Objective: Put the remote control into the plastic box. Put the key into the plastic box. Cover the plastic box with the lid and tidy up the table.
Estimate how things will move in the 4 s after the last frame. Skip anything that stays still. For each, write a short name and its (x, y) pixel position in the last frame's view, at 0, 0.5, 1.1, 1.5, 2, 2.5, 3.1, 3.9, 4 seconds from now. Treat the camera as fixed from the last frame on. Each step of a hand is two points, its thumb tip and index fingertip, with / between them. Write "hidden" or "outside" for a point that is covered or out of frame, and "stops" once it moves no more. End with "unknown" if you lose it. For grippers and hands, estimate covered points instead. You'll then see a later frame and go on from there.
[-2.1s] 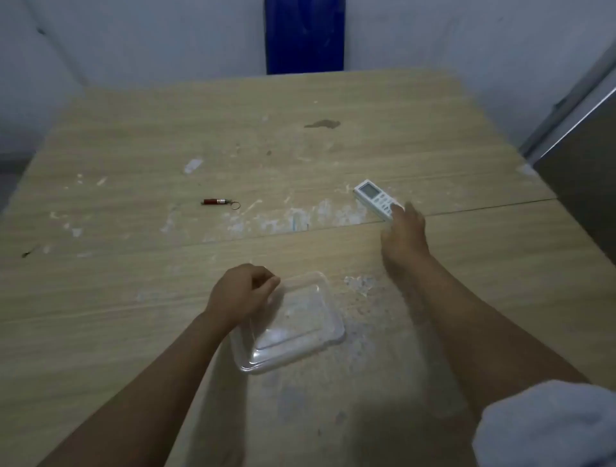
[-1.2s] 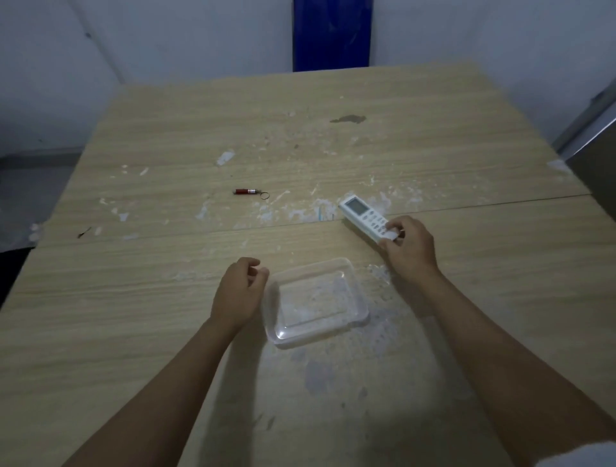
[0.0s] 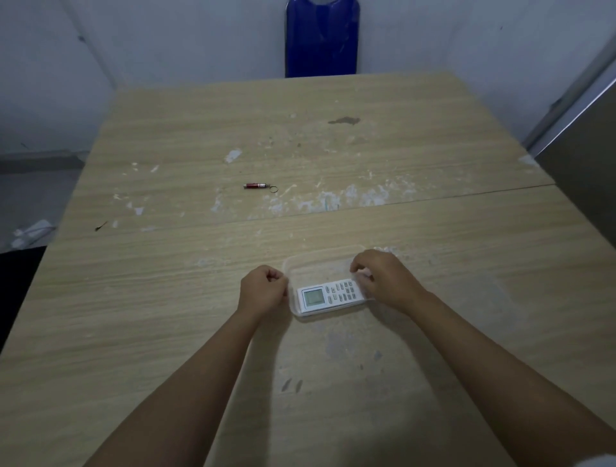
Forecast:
red and silver keychain with ring: (259, 186) (259, 186) (261, 196) (290, 222) (322, 278) stops
clear plastic lid: (476, 307) (476, 307) (476, 307) (476, 307) (476, 307) (476, 307) (476, 307) (454, 311) (454, 307)
left hand: (282, 280)/(285, 283) (256, 228)/(253, 221) (254, 200)/(255, 195) (281, 232)/(286, 223) (311, 278)/(318, 273) (308, 275)/(318, 275) (282, 294)/(274, 273) (276, 294)/(277, 274) (281, 286)/(286, 272)
right hand: (361, 273)/(353, 270) (355, 247)/(351, 246) (353, 246)/(350, 247) (361, 249)/(358, 242) (373, 270)/(369, 255) (375, 272)/(371, 259) (460, 291)/(473, 280) (491, 297)/(491, 289) (495, 287)/(489, 288)

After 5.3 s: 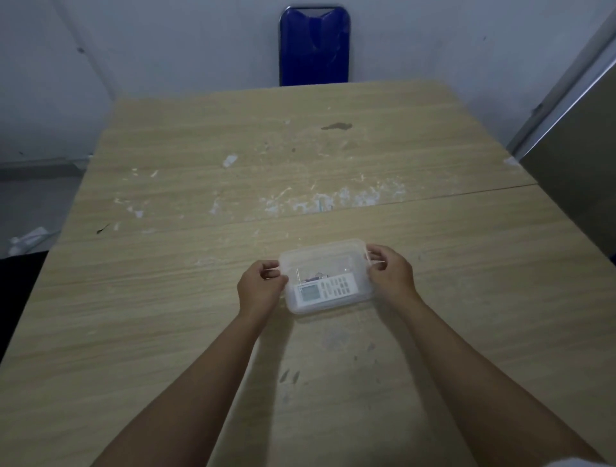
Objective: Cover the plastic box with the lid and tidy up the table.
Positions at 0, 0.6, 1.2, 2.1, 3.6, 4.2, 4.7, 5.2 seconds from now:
white remote control: (325, 289) (325, 289) (325, 289) (325, 289) (325, 289) (325, 289) (388, 275) (484, 256)
red and silver keychain with ring: (315, 277) (315, 277) (315, 277) (315, 277) (315, 277) (315, 277) (374, 265) (467, 246)
clear plastic box: (327, 281) (327, 281) (327, 281) (327, 281) (327, 281) (322, 281) (386, 265) (483, 245)
clear plastic lid: (326, 274) (322, 274) (323, 276) (317, 273) (316, 274) (321, 277) (388, 261) (488, 241)
left hand: (284, 281)/(280, 268) (281, 276)/(279, 264) (281, 281)/(280, 271) (329, 290)/(302, 253) (328, 307)/(291, 252) (288, 281)/(275, 278) (349, 284)/(349, 275) (456, 270)/(464, 259)
right hand: (377, 266)/(369, 247) (369, 264)/(363, 248) (370, 267)/(364, 249) (320, 272)/(322, 246) (323, 275)/(326, 246) (363, 269)/(366, 264) (435, 266)/(429, 254) (524, 254)/(514, 240)

